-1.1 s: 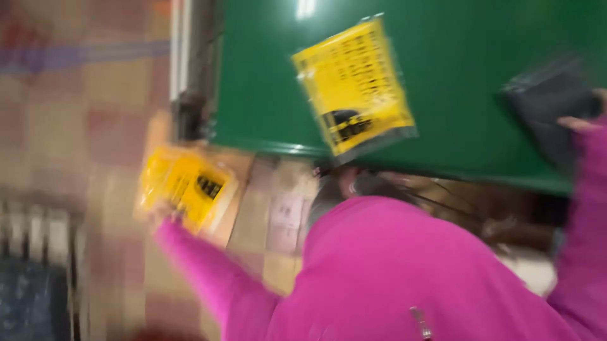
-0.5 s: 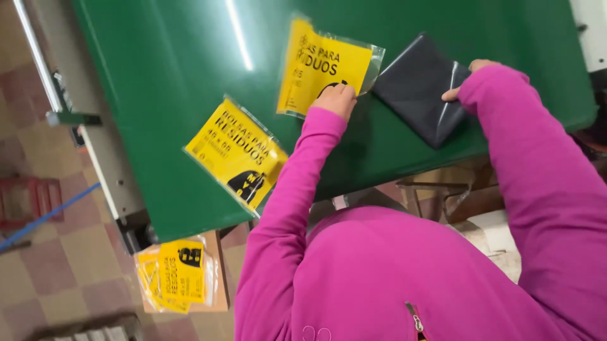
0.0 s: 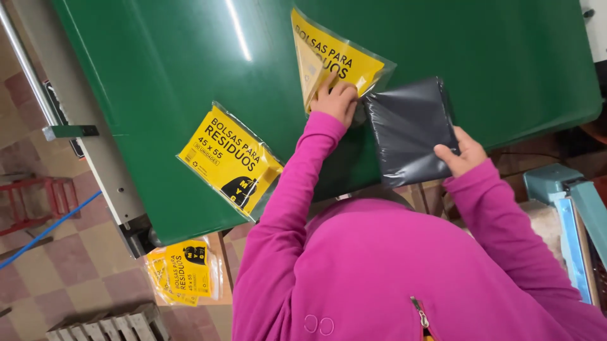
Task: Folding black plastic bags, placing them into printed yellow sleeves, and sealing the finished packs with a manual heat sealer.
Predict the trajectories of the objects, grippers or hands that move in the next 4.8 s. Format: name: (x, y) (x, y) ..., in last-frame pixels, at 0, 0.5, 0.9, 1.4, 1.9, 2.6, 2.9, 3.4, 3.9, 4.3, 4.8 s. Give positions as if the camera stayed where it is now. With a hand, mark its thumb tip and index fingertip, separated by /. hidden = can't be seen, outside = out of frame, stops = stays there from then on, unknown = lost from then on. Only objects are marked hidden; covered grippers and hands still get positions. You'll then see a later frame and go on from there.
yellow printed sleeve: (337, 64) (309, 64) (318, 64) (328, 66) (358, 129) (230, 163) (229, 161) (232, 160) (283, 249) (489, 324) (486, 264)
yellow printed sleeve: (230, 159) (230, 159) (230, 159) (230, 159) (230, 159) (230, 159) hidden hidden hidden hidden (495, 299)
folded black plastic bags: (411, 131) (366, 146) (361, 154) (360, 148) (374, 171) hidden hidden hidden hidden hidden hidden
left hand: (351, 103)/(353, 97) (366, 95)/(361, 85) (368, 103)/(368, 95) (304, 131)/(298, 125) (328, 186)/(326, 181) (220, 221)/(217, 214) (227, 166)/(210, 149) (250, 175)/(213, 145) (307, 263)/(283, 227) (474, 304)/(487, 292) (513, 246)/(508, 246)
right hand: (438, 150)/(438, 129) (384, 160)/(385, 135) (381, 157)/(383, 130) (378, 104)/(377, 104) (402, 144)/(401, 149) (278, 162)/(280, 161) (281, 165)/(286, 161) (282, 172)/(287, 174) (295, 322)/(297, 317) outside (530, 302)/(532, 300)

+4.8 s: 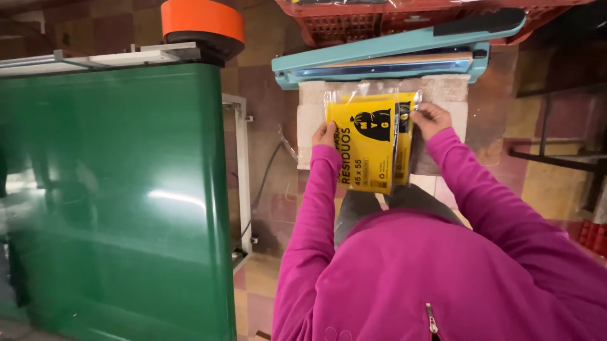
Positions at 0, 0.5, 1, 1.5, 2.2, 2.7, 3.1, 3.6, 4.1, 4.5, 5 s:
yellow printed sleeve: (362, 140) (339, 115) (343, 115) (342, 111) (342, 107) (339, 108) stops
yellow printed sleeve: (403, 142) (421, 117) (419, 119) (418, 116) (420, 109) (419, 105) (420, 107) (414, 108) stops
light blue manual heat sealer: (389, 55) (389, 55) (389, 55) (389, 55) (389, 55) (394, 55) (388, 60) (376, 62) (378, 60) (385, 60) (386, 61)
left hand: (332, 122)/(338, 122) (315, 84)/(314, 87) (314, 77)/(313, 86) (309, 77)/(309, 83) (314, 76)/(309, 82) (425, 116)/(415, 79) (408, 117)/(392, 84) (374, 164)/(352, 129) (365, 181)/(355, 148) (360, 176)/(352, 150) (332, 119)/(305, 109)
right hand: (412, 114)/(413, 110) (460, 84)/(460, 80) (461, 84)/(465, 77) (461, 80)/(470, 72) (462, 77)/(476, 67) (414, 33)/(419, 25) (415, 49)/(421, 41) (410, 48)/(414, 39) stops

